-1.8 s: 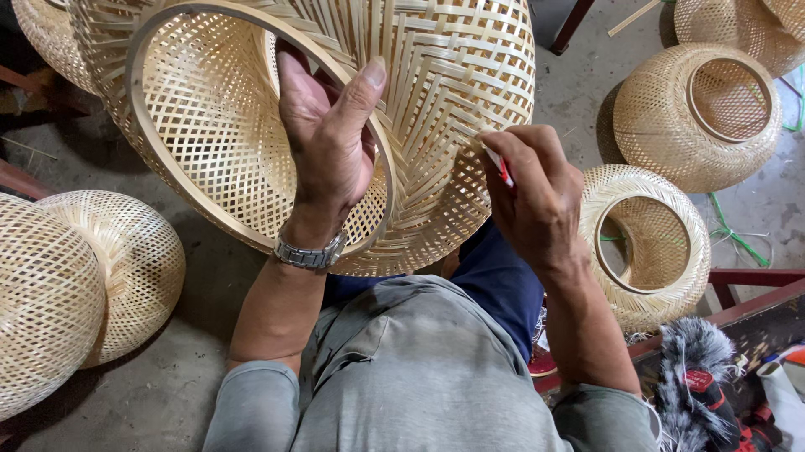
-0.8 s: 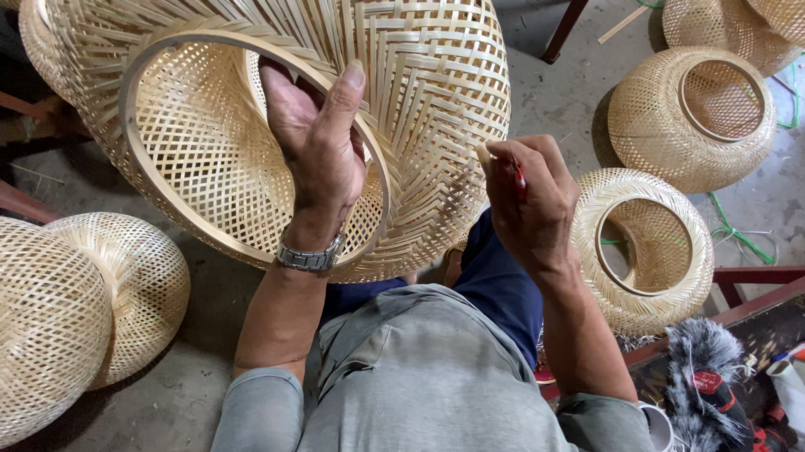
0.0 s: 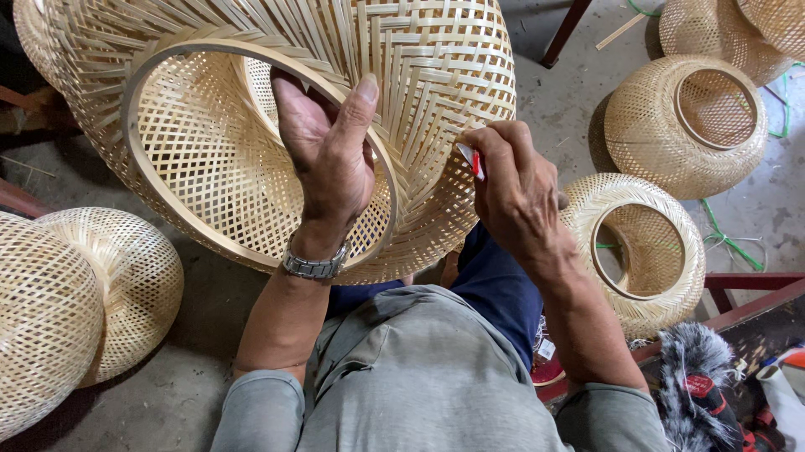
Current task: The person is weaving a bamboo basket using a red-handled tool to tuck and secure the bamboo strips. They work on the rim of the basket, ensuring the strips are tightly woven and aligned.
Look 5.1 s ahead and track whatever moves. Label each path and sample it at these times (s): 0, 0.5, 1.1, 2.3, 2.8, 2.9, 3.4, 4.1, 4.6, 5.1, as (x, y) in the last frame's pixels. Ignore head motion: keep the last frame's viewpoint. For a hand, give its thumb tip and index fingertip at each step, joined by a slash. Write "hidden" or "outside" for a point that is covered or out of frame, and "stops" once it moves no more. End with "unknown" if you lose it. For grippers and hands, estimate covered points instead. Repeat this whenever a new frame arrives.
large woven bamboo basket: (284, 118) (273, 115) (273, 116) (276, 121) (264, 119) (265, 118) (263, 115) (287, 118) (304, 118) (311, 120)
red-handled tool: (477, 163) (472, 170) (512, 164) (506, 160) (467, 148) (464, 149) (484, 173) (502, 194) (451, 197) (447, 198)
left hand: (369, 90)/(311, 39) (370, 99)/(311, 48) (393, 121)/(308, 64) (412, 134)/(333, 77) (424, 131)/(347, 86) (428, 131)/(352, 84) (411, 126)/(331, 76) (395, 92)/(346, 26) (413, 99)/(366, 31) (410, 95)/(376, 33)
right hand: (478, 158)/(472, 136) (479, 158)/(474, 131) (477, 140)/(489, 122) (497, 174)/(509, 120) (458, 172)/(486, 101) (461, 170)/(473, 101) (505, 138)/(511, 101) (490, 190)/(489, 197) (432, 203)/(441, 148) (428, 210)/(438, 149)

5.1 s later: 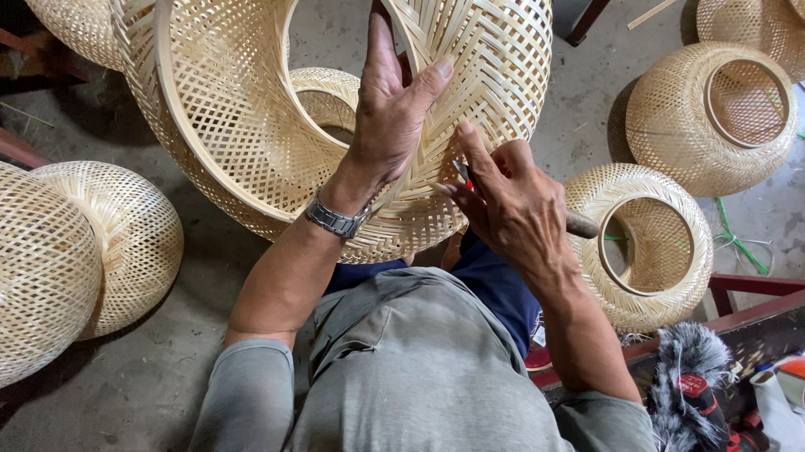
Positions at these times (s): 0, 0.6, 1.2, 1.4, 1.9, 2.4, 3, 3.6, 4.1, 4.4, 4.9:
large woven bamboo basket: (332, 83) (331, 82) (343, 78) (341, 78) (319, 80) (319, 79) (316, 80) (319, 79) (318, 82) (316, 82) (326, 79)
red-handled tool: (469, 181) (467, 181) (467, 174) (469, 175) (459, 148) (477, 170) (581, 150) (476, 150) (488, 168) (593, 111) (504, 180)
left hand: (444, 65)/outside (440, 62)/outside (442, 76)/outside (433, 64)/(415, 1) (434, 64)/(419, 4) (436, 65)/(418, 7) (413, 63)/(399, 13) (415, 69)/(410, 20) (418, 74)/(412, 21) (414, 75)/(415, 27) (415, 72)/(421, 24)
right hand: (446, 192)/(467, 128) (442, 190)/(463, 127) (446, 189)/(463, 122) (450, 183)/(471, 117) (449, 168)/(477, 103) (445, 164)/(446, 116) (570, 137)/(592, 102) (463, 166)/(489, 106) (460, 163)/(462, 116) (581, 109)/(602, 76) (472, 184)/(487, 137)

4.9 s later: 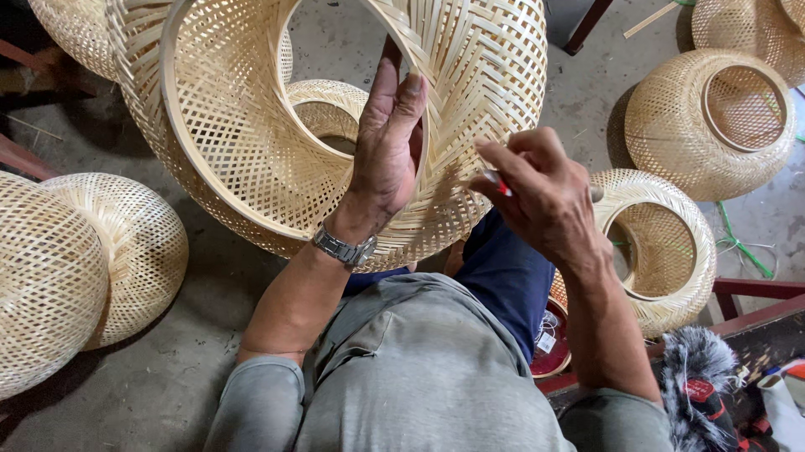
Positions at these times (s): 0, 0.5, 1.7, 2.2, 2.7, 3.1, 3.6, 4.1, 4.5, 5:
large woven bamboo basket: (327, 93) (331, 98) (348, 111) (344, 111) (380, 113) (370, 108) (367, 104) (368, 81) (362, 75) (358, 69)
red-handled tool: (502, 186) (467, 184) (548, 175) (533, 179) (565, 192) (558, 189) (532, 205) (533, 204) (545, 180) (541, 167)
left hand: (412, 84)/(417, 39) (413, 93)/(427, 57) (422, 148)/(424, 94) (424, 155)/(426, 102) (435, 121)/(444, 98) (461, 109)/(465, 84) (468, 116)/(457, 88) (451, 120)/(446, 120) (455, 113)/(449, 114) (479, 109)/(461, 89)
right hand: (470, 191)/(484, 145) (451, 196)/(451, 155) (512, 153)/(520, 135) (507, 159)/(505, 139) (512, 165)/(534, 151) (514, 155)/(528, 141) (494, 178)/(510, 162) (491, 181)/(511, 165) (531, 186)/(548, 150) (529, 177)/(547, 165)

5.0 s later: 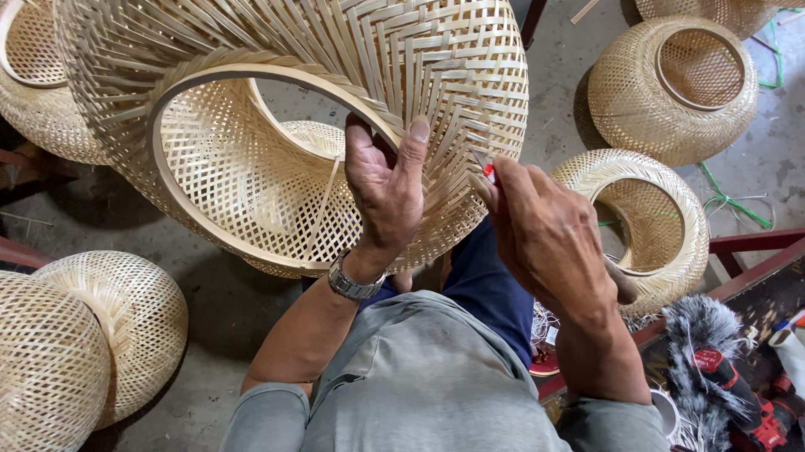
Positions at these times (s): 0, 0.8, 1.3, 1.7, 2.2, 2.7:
large woven bamboo basket: (294, 113) (285, 130) (296, 133) (299, 136) (317, 139) (362, 150)
red-handled tool: (491, 173) (505, 175) (483, 174) (487, 178) (511, 154) (551, 176)
left hand: (420, 128)/(400, 111) (395, 125)/(377, 111) (417, 149)/(371, 96) (416, 152)/(376, 100) (381, 128)/(394, 110) (456, 174)/(465, 111)
right hand: (480, 186)/(497, 170) (463, 158)/(469, 142) (458, 165)/(460, 146) (460, 164)/(460, 149) (502, 167)/(506, 119) (548, 184)/(550, 145)

